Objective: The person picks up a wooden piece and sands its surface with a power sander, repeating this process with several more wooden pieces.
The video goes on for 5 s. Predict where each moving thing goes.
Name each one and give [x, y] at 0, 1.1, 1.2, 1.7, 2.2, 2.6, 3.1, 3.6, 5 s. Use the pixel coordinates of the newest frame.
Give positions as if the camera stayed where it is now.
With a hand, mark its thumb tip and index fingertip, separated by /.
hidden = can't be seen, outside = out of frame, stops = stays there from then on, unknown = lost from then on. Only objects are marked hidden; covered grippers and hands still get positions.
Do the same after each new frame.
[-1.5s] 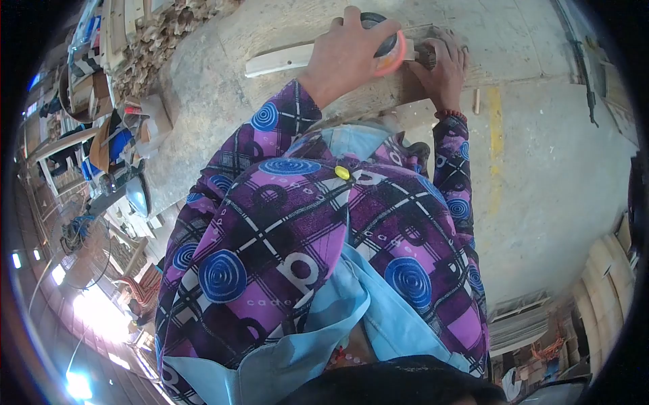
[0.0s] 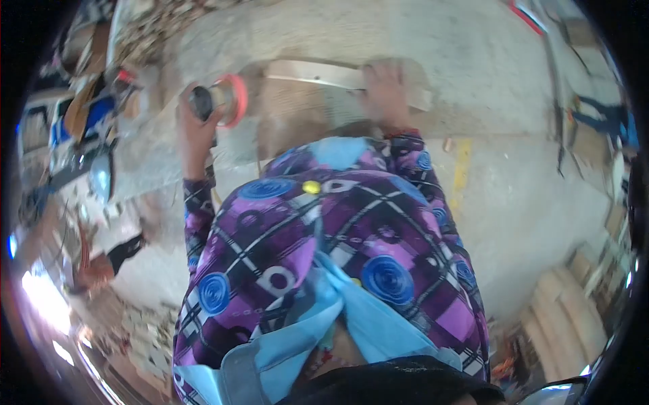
black and orange power sander: [218, 101] [307, 62] [299, 57] [383, 98] [383, 102] [380, 98] [379, 95] [323, 49] [325, 35]
curved pale wooden slat: [350, 78] [383, 84] [366, 84] [365, 84] [365, 82] [363, 79] [360, 76] [361, 84] [369, 99]
left hand: [221, 107]/[196, 84] [303, 71]/[299, 33] [296, 65]/[295, 31] [373, 116]/[403, 100] [373, 119]/[403, 107] [374, 118]/[400, 102] [371, 111]/[398, 98] [327, 63]/[332, 35] [325, 46]/[334, 16]
right hand: [351, 91]/[362, 68] [439, 103]/[443, 93] [411, 129]/[421, 115] [392, 138]/[410, 129] [393, 134]/[414, 122] [391, 130]/[411, 119] [392, 129]/[410, 119] [399, 133]/[413, 121] [407, 158]/[419, 143]

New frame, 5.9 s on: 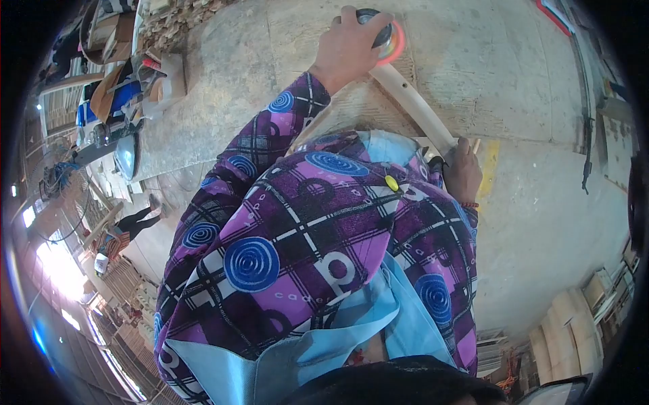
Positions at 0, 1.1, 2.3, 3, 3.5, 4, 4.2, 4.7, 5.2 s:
black and orange power sander: [378, 35] [344, 79] [337, 79] [336, 78] [344, 80] [364, 90] [367, 92] [358, 83] [356, 81]
curved pale wooden slat: [412, 100] [450, 110] [567, 91] [559, 89] [564, 97] [542, 88] stops
curved pale wooden slat: hidden outside outside outside outside outside outside [459, 24] [456, 100]
left hand: [380, 48]/[391, 19] [345, 93]/[336, 53] [334, 90]/[324, 52] [336, 90]/[325, 53] [347, 98]/[340, 61] [366, 116]/[371, 71] [369, 122]/[376, 75] [363, 99]/[358, 59] [355, 93]/[349, 49]
right hand: [449, 158]/[459, 143] [462, 163]/[470, 149] [547, 119]/[563, 123] [544, 133]/[557, 127] [561, 148]/[573, 140] outside outside [501, 99]/[486, 88] [494, 153]/[498, 138]

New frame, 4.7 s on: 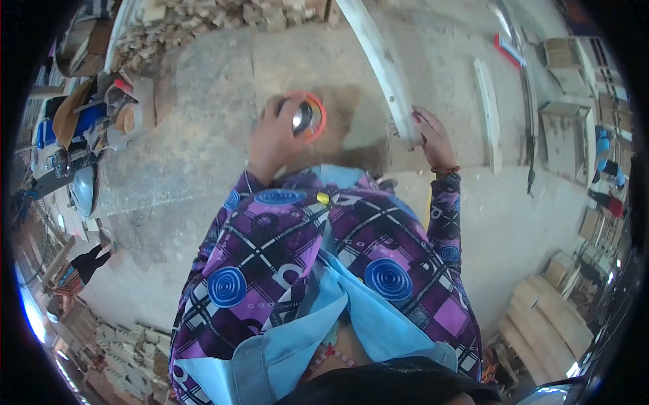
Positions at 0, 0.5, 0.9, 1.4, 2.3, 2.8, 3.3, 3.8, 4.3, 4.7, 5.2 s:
black and orange power sander: [301, 116] [299, 115] [305, 78] [294, 72] [306, 82] [284, 79] [262, 80] [306, 105] [363, 128] [260, 105] [262, 93]
curved pale wooden slat: [381, 63] [380, 123] [337, 110] [313, 113] [311, 116] [312, 115] [316, 114] [322, 118] [314, 113] [317, 116] [332, 107]
left hand: [305, 129]/[302, 96] [298, 124]/[295, 89] [307, 83]/[306, 57] [298, 77]/[298, 51] [306, 89]/[308, 60] [286, 85]/[284, 57] [265, 88]/[260, 60] [299, 121]/[321, 101] [361, 146]/[383, 144] [256, 117]/[268, 85] [261, 101]/[259, 67]
right hand: [417, 116]/[405, 110] [418, 162]/[420, 150] [366, 151]/[378, 133] [338, 146]/[352, 131] [335, 144]/[347, 128] [341, 142]/[355, 128] [363, 155]/[377, 139] [365, 156]/[386, 136] [384, 170]/[404, 160] [367, 153]/[381, 137] [391, 146]/[401, 139]

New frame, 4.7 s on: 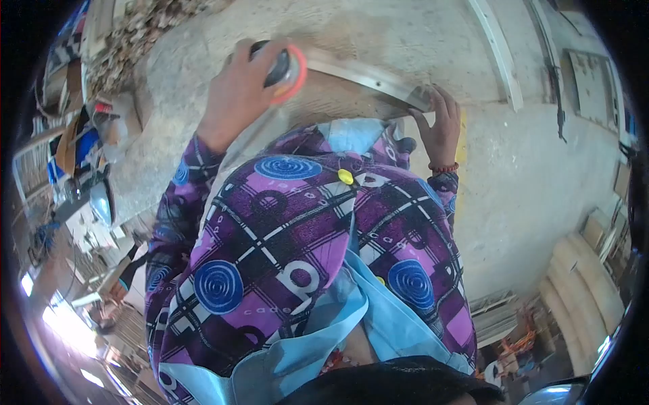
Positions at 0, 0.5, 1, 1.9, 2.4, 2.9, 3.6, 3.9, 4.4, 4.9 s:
black and orange power sander: [278, 68] [277, 53] [330, 23] [351, 22] [347, 20] [352, 26] [332, 22] [293, 47] [327, 68] [318, 71]
curved pale wooden slat: [352, 71] [369, 58] [357, 52] [356, 55] [354, 53] [355, 56] [351, 52] [357, 55] [357, 53] [341, 51]
left hand: [275, 83]/[282, 43] [279, 63]/[266, 23] [333, 33]/[338, 1] [355, 31]/[361, 2] [354, 26]/outside [362, 38]/[361, 5] [347, 30]/[336, 1] [295, 52]/[293, 18] [328, 85]/[335, 48] [318, 87]/[322, 48]
right hand: [415, 108]/[429, 89] [441, 98]/[450, 90] [383, 87]/[406, 72] [382, 83]/[403, 70] [379, 84]/[401, 68] [379, 82]/[399, 69] [382, 83]/[399, 68] [391, 91]/[408, 71] [389, 89]/[409, 73] [377, 86]/[396, 69]

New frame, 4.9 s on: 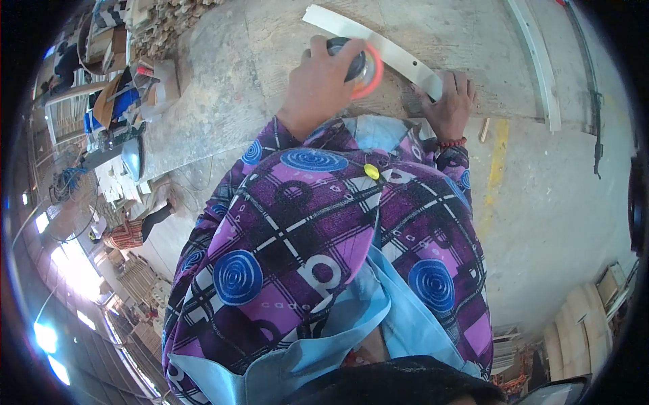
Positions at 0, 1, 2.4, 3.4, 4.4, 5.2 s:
black and orange power sander: [354, 64] [371, 67] [371, 23] [363, 18] [370, 20] [355, 16]
left hand: [352, 80]/[360, 42] [367, 85]/[383, 52] [374, 40]/[375, 4] [359, 25]/outside [366, 30]/outside [361, 25]/outside

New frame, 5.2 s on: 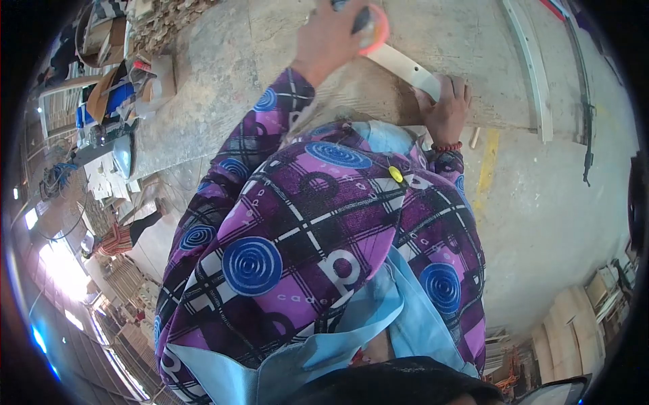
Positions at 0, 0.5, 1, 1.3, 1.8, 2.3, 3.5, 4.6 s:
black and orange power sander: [361, 23] [328, 39] [345, 60] [337, 56] [344, 58] [349, 55] [301, 41] [311, 73]
curved pale wooden slat: [385, 57] [380, 53] [380, 53] [380, 53] [382, 53] [382, 54] [392, 45] [424, 68]
left hand: [366, 32]/[365, 3] [329, 51]/[332, 18] [338, 75]/[353, 41] [334, 71]/[350, 37] [338, 71]/[357, 39] [343, 71]/[361, 37] [298, 51]/[287, 11] [312, 86]/[306, 51]
right hand: [416, 90]/[436, 75] [417, 91]/[437, 74] [417, 89]/[438, 74] [415, 88]/[437, 74] [414, 89]/[436, 74] [414, 89]/[436, 75] [437, 87]/[451, 80] [496, 120]/[504, 116]

